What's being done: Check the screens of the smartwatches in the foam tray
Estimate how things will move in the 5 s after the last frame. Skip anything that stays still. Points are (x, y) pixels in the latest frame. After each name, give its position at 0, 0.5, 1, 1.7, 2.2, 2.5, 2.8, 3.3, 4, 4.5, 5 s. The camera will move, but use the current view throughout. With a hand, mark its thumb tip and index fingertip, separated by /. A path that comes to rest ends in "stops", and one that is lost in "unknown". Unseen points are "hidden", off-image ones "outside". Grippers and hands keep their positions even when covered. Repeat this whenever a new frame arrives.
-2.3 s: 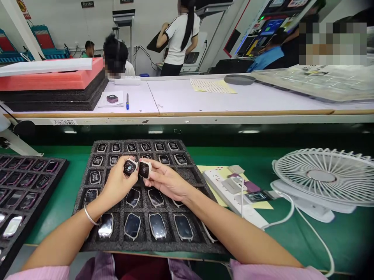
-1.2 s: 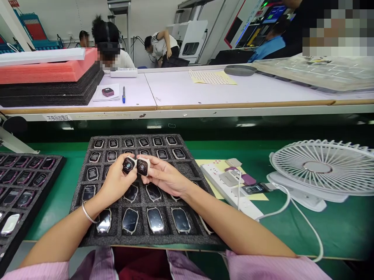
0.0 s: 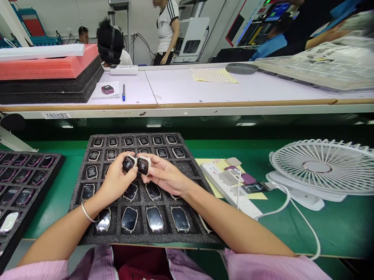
smartwatch with white case: (129, 163) (129, 164) (128, 163) (134, 161) (135, 163) (135, 163) stops
smartwatch with white case: (143, 166) (144, 166) (143, 166) (149, 159) (150, 162) (150, 162) stops
right hand: (148, 170)/(139, 156) (148, 170)/(140, 157) (148, 169)/(139, 156) (151, 163)/(146, 151) (147, 165)/(145, 154) (147, 165)/(145, 155) (148, 167)/(146, 154) stops

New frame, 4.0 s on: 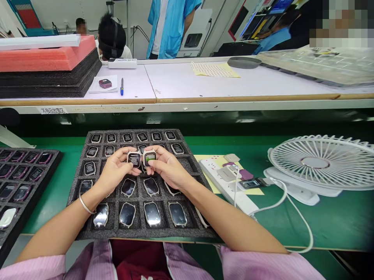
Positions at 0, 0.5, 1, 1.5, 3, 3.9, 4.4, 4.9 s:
smartwatch with white case: (134, 159) (135, 159) (135, 161) (135, 161) (134, 159) (121, 160) (127, 152) (127, 153)
smartwatch with white case: (150, 158) (150, 158) (151, 159) (150, 158) (149, 158) (149, 152) (149, 149) (145, 154)
left hand: (136, 164)/(135, 151) (138, 165)/(135, 151) (133, 160)/(136, 153) (135, 161)/(135, 152) (137, 164)/(135, 150) (134, 180)/(130, 129) (136, 160)/(130, 145) (137, 161)/(130, 143)

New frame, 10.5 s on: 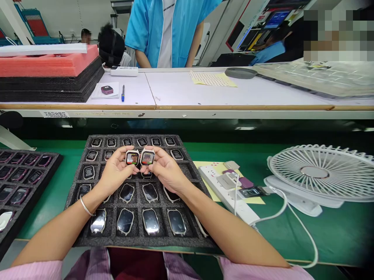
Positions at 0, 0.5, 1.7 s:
right hand: (146, 167)/(145, 149) (146, 163)/(143, 151) (148, 157)/(143, 150)

